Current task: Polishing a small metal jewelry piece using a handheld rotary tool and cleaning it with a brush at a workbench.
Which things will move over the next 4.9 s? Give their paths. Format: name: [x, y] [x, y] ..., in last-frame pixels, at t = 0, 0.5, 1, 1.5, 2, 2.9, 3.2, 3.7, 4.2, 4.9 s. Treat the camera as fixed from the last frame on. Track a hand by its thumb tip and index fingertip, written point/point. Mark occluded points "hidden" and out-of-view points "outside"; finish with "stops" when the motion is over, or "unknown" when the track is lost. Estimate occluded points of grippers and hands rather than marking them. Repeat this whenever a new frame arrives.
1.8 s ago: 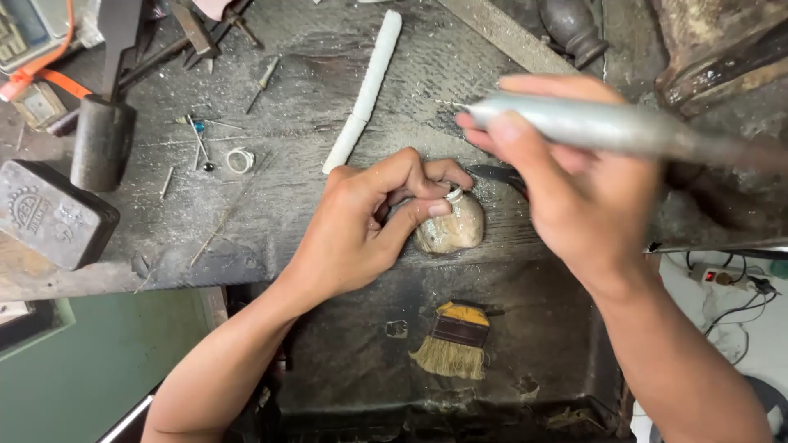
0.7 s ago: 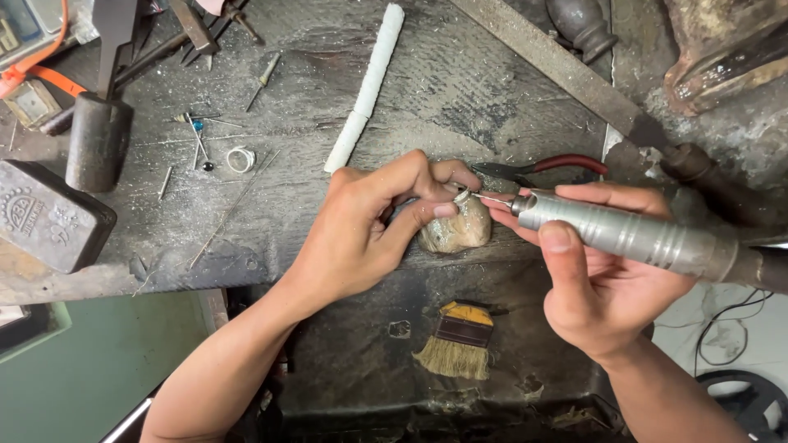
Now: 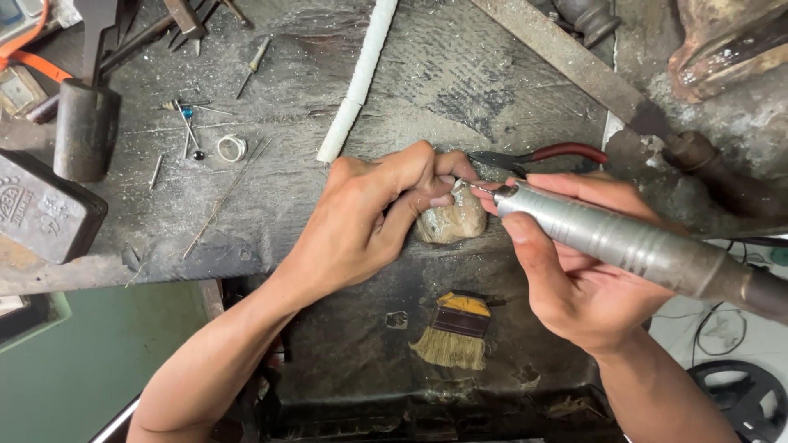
silver rotary tool handpiece: [612, 237] [616, 214] [612, 210] [613, 206] [618, 219] [627, 225] [629, 226] [617, 219] [617, 216] [616, 230]
left hand: [436, 181]/[424, 201] [437, 185]/[414, 204] [435, 186]/[415, 202] [439, 185]/[419, 204] [445, 182]/[412, 196] [455, 195]/[430, 176] [460, 205]/[431, 180] [462, 207]/[448, 182] [460, 206]/[439, 179] [446, 183]/[442, 182]
right hand: [511, 214]/[543, 178] [505, 209]/[532, 176] [506, 204]/[532, 176] [507, 202]/[530, 176] [517, 209]/[545, 177] [535, 211]/[559, 177] [543, 216]/[571, 176] [538, 215]/[564, 176] [533, 210]/[558, 172] [530, 218]/[557, 179]

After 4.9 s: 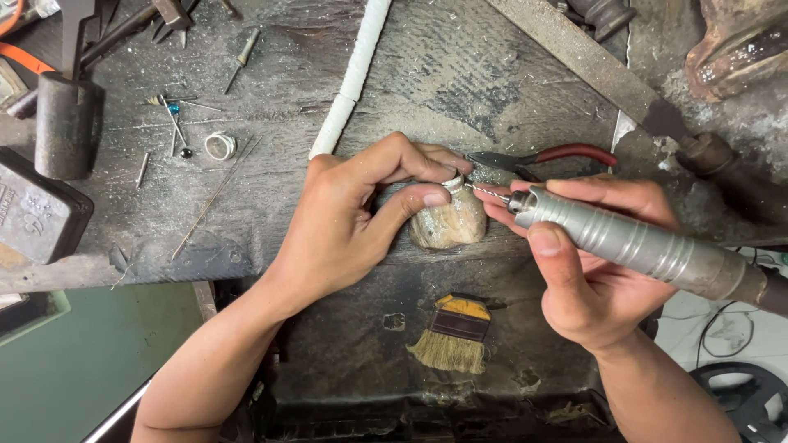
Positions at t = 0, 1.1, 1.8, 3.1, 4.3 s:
left hand: [444, 187]/[440, 186] [437, 188]/[412, 209] [442, 192]/[417, 206] [446, 197]/[433, 183] [446, 206]/[448, 156]
right hand: [533, 226]/[563, 185] [505, 222]/[537, 184] [494, 220]/[530, 185] [529, 237]/[553, 192] [531, 227]/[547, 192]

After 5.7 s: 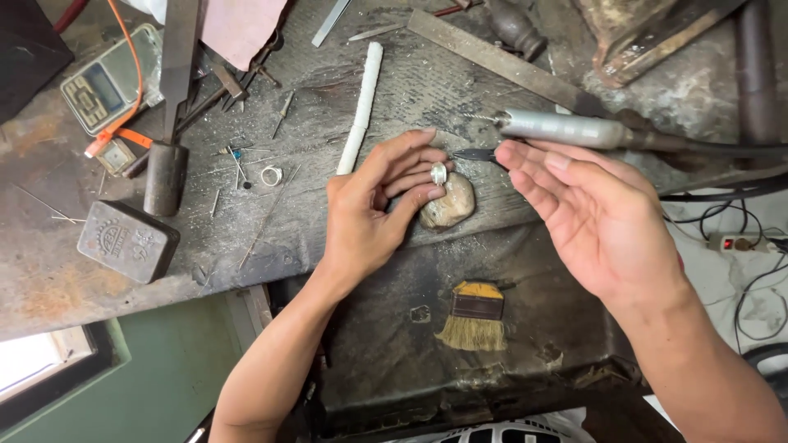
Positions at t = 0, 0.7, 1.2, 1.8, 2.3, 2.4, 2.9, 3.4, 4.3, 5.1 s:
small silver ring: [438, 174] [440, 224] [428, 292] [407, 292] [388, 292] hidden hidden hidden [319, 285] [333, 279]
yellow-handled brush: [475, 315] [471, 317] [492, 311] [442, 327] [509, 246] [527, 154] [321, 88] [365, 128] hidden hidden
white rod: [363, 108] [363, 108] [363, 108] [363, 108] [363, 108] [363, 108] [281, 99] [279, 113] stops
left hand: [439, 186]/[429, 137] [458, 234]/[449, 225] [426, 287]/[431, 259] [403, 282]/[410, 288] [393, 284]/[397, 258] [368, 214]/[366, 199] [270, 156]/[264, 170] [311, 256]/[312, 243] [327, 285]/[319, 276] [344, 283]/[335, 276]
right hand: [554, 166]/[521, 143] [477, 332]/[488, 288] [510, 321]/[536, 303] [453, 339]/[462, 302] [514, 261]/[540, 239] [522, 167]/[556, 147] [373, 89]/[322, 75] [422, 108]/[373, 111] [377, 217]/[334, 158] [434, 283]/[347, 235]

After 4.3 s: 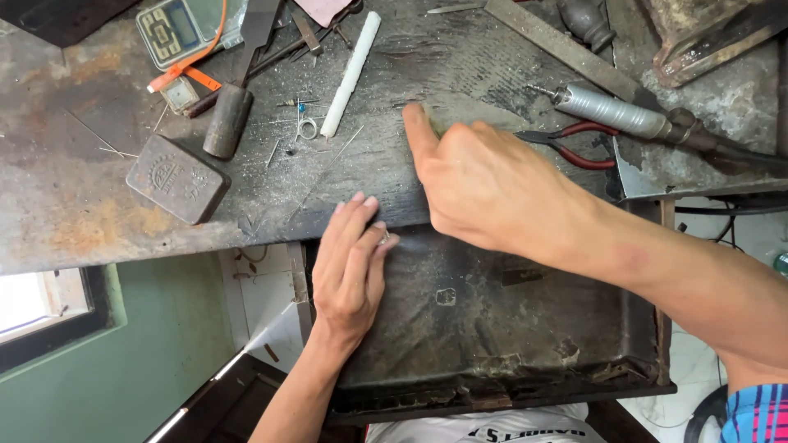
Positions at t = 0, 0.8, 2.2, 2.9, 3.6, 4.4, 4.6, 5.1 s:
small silver ring: [383, 236] [393, 234] [301, 172] [366, 236] [418, 288] [470, 293] [456, 271] [460, 250]
yellow-handled brush: hidden hidden [410, 165] [361, 202] [481, 248] [511, 176] [523, 175] [543, 240]
left hand: [391, 236]/[383, 227] [403, 239]/[395, 231] [306, 169]/[302, 172] [438, 298]/[444, 288] [433, 299]/[427, 291] [486, 302]/[472, 305] [467, 292]/[462, 273] [476, 278]/[467, 254]
right hand: [455, 170]/[418, 111] [505, 238]/[422, 185] [460, 149]/[393, 168] [406, 169]/[345, 218] [520, 238]/[481, 246] [549, 168]/[502, 178] [584, 182]/[523, 179] [583, 240]/[536, 232]

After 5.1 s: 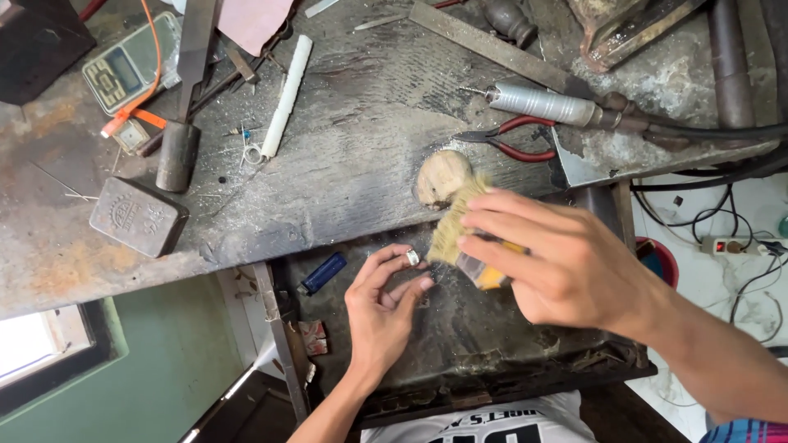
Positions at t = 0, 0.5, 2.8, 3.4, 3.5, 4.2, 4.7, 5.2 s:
small silver ring: [412, 257] hidden hidden hidden [413, 16] [415, 264] [435, 286] [432, 286]
yellow-handled brush: [473, 244] [480, 277] [561, 133] [440, 57] [470, 98] [521, 150] [453, 59] [473, 66]
large flat file with wooden handle: [507, 55] [507, 55] [560, 57] [571, 55] stops
left hand: [430, 284]/[420, 261] [434, 279]/[437, 278] [486, 2]/[475, 21] outside [414, 26]/[404, 43] [419, 272]/[422, 254] [439, 296]/[443, 277] [435, 296]/[438, 278]
right hand: [512, 240]/[463, 237] [505, 289]/[491, 268] [621, 144]/[594, 123] [493, 54]/[445, 42] [528, 97]/[432, 104] [580, 145]/[521, 138] [492, 77]/[467, 43] [513, 67]/[489, 58]

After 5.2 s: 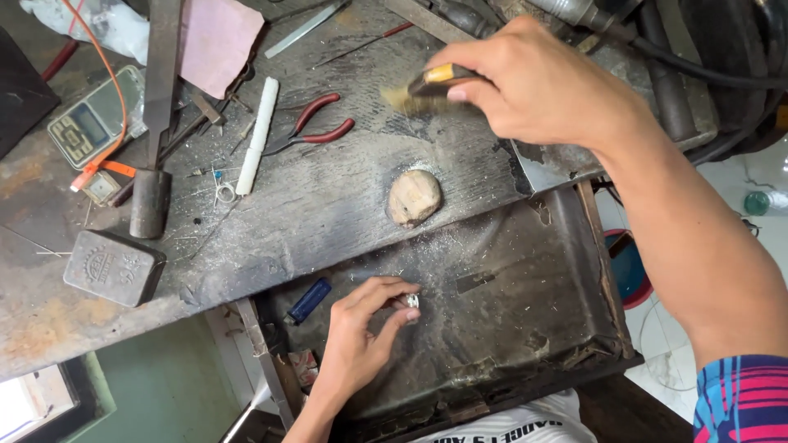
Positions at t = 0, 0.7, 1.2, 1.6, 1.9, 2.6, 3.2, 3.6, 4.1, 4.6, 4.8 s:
small silver ring: [412, 300] [405, 294] [411, 295] [406, 294] [399, 290] [387, 286] [393, 294] [393, 283] [384, 289] [364, 278] [369, 281]
yellow-handled brush: [422, 86] [479, 187] [414, 139] [469, 173] [467, 218] [485, 212] [486, 221] [519, 172] [465, 163] [466, 231] [449, 136]
left hand: [416, 309]/[418, 291] [407, 302]/[413, 286] [412, 304]/[415, 283] [408, 302]/[413, 284] [405, 297]/[403, 279] [390, 289]/[392, 275] [404, 295]/[396, 293] [394, 291]/[394, 288] [393, 298]/[383, 294] [365, 285]/[365, 282] [372, 289]/[371, 288]
right hand: [460, 84]/[437, 78] [539, 185]/[474, 193] [420, 137]/[401, 155] [526, 167]/[462, 186] [520, 221]/[469, 220] [516, 218]/[485, 215] [537, 237]/[492, 220] [568, 177]/[534, 164] [519, 170]/[457, 182] [529, 214]/[478, 217] [453, 135]/[443, 85]

